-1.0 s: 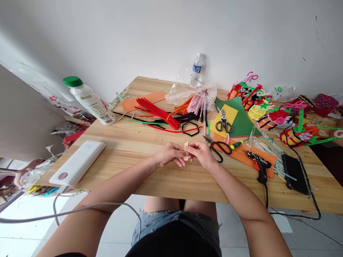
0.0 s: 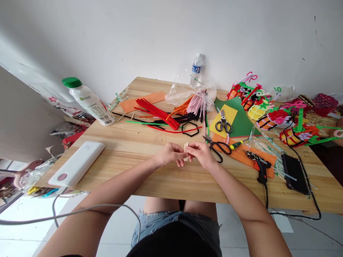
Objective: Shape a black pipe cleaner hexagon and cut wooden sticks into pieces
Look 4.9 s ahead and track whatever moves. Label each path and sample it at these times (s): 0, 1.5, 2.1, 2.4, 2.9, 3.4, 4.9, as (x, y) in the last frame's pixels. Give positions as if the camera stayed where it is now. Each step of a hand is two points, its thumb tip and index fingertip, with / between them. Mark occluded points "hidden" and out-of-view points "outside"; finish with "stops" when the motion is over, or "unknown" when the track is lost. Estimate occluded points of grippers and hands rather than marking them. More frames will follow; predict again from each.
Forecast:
bunch of short wooden sticks: (186, 152) (186, 151) (183, 147) (183, 147) (182, 147) (180, 146) (180, 151)
all-black scissors: (215, 146) (215, 146) (214, 146) (214, 146) (213, 143) (200, 151) (199, 154)
left hand: (192, 155)/(188, 160) (191, 155)/(190, 158) (188, 150)/(186, 152) (187, 151)/(186, 153) (186, 151)/(185, 154) (183, 152)/(182, 154) (182, 158)/(182, 159)
right hand: (185, 148)/(186, 150) (184, 148)/(185, 150) (215, 151)/(217, 144) (217, 150)/(217, 144) (215, 148)/(215, 139) (197, 159)/(192, 152) (196, 157)/(191, 155)

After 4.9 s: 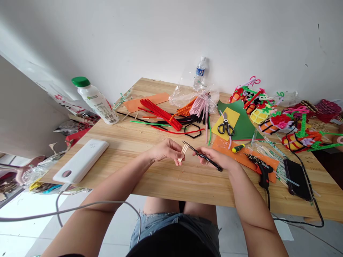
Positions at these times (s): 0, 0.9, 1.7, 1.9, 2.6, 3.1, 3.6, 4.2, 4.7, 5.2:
bunch of short wooden sticks: (183, 152) (183, 152) (183, 151) (183, 151) (183, 149) (179, 145) (175, 144) stops
left hand: (185, 159)/(184, 160) (185, 159)/(184, 160) (184, 159)/(184, 159) (185, 158)/(184, 159) (184, 154)/(184, 155) (188, 146)/(184, 148) stops
right hand: (198, 159)/(193, 156) (199, 159)/(192, 156) (196, 153)/(193, 155) (196, 156)/(193, 155) (195, 157)/(195, 155) (192, 156)/(194, 153) (189, 157)/(190, 153) (190, 156)/(191, 156) stops

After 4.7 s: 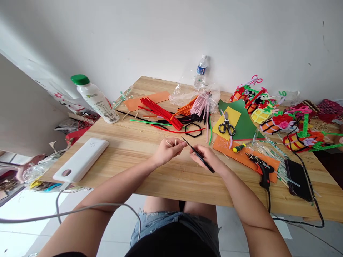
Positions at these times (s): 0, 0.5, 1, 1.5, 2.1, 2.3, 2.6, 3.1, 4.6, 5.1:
bunch of short wooden sticks: (175, 144) (175, 144) (174, 144) (174, 143) (173, 142) (170, 139) (170, 142) (179, 146) stops
black-and-white scissors: (227, 124) (227, 124) (227, 124) (227, 124) (227, 124) (227, 124) (227, 124) (228, 122) (199, 155) (197, 155)
left hand: (188, 143)/(184, 150) (189, 144)/(184, 149) (188, 143)/(185, 149) (186, 142)/(184, 149) (184, 140)/(185, 146) (180, 136)/(182, 140) (182, 140)/(182, 139) (189, 145)/(189, 147) (189, 143)/(191, 147) (188, 145)/(191, 150)
right hand: (191, 155)/(191, 155) (192, 155)/(192, 156) (193, 155)/(193, 157) (193, 156)/(193, 157) (193, 155)/(193, 156) (195, 155)/(196, 152) (197, 160)/(196, 153) (225, 129)/(227, 126) (197, 162)/(192, 155) (193, 164)/(192, 155)

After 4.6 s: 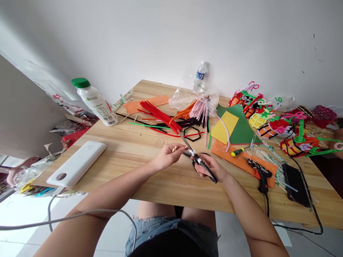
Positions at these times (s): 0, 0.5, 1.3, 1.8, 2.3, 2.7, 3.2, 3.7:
left hand: (187, 147)/(190, 151) (187, 149)/(190, 154) (186, 150)/(186, 156) (185, 153)/(185, 158) (184, 153)/(185, 158) (184, 152)/(185, 158) (184, 151)/(187, 156) (183, 148)/(186, 156)
right hand: (195, 167)/(190, 159) (191, 168)/(190, 159) (191, 170)/(189, 162) (191, 173)/(189, 167) (192, 175)/(188, 167) (192, 175)/(186, 167) (192, 174)/(187, 166) (194, 169)/(190, 160)

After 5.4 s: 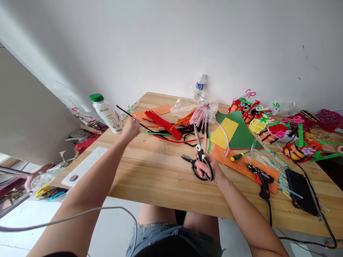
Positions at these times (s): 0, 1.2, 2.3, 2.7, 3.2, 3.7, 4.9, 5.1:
bunch of short wooden sticks: (133, 121) (186, 177) (189, 173) (193, 169) stops
long black pipe cleaner: (137, 122) (133, 137) stops
left hand: (144, 121)/(145, 126) (194, 172)/(199, 177) (195, 171)/(198, 175) (196, 173)/(202, 177) (195, 168)/(202, 172) (195, 169)/(204, 174) stops
right hand: (196, 161)/(195, 155) (190, 165)/(193, 154) (193, 164)/(195, 152) (196, 164)/(198, 150) (194, 166)/(199, 151) (194, 163)/(199, 151) stops

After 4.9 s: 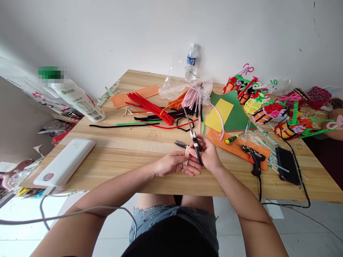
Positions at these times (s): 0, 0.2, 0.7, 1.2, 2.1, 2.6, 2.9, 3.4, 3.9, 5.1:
bunch of short wooden sticks: (186, 156) (186, 156) (186, 155) (182, 147) (187, 147) (197, 142) (193, 145) (183, 148) (172, 132) (172, 131)
black-and-white scissors: (195, 139) (194, 139) (194, 139) (211, 142) (219, 151) stops
left hand: (191, 156)/(199, 161) (191, 156)/(200, 161) (191, 156)/(198, 161) (186, 149)/(195, 150) (190, 151)/(194, 161) (153, 121)/(153, 121) (152, 119)/(152, 113) (186, 153)/(186, 156) (174, 133)/(175, 135) (174, 131)/(177, 133)
right hand: (188, 150)/(193, 137) (189, 150)/(193, 137) (188, 150)/(193, 137) (215, 148)/(213, 142) (188, 140)/(185, 145) (194, 137)/(194, 140) (190, 141)/(191, 146) (181, 147)/(181, 154) (258, 136)/(257, 137) (256, 139)/(255, 141)

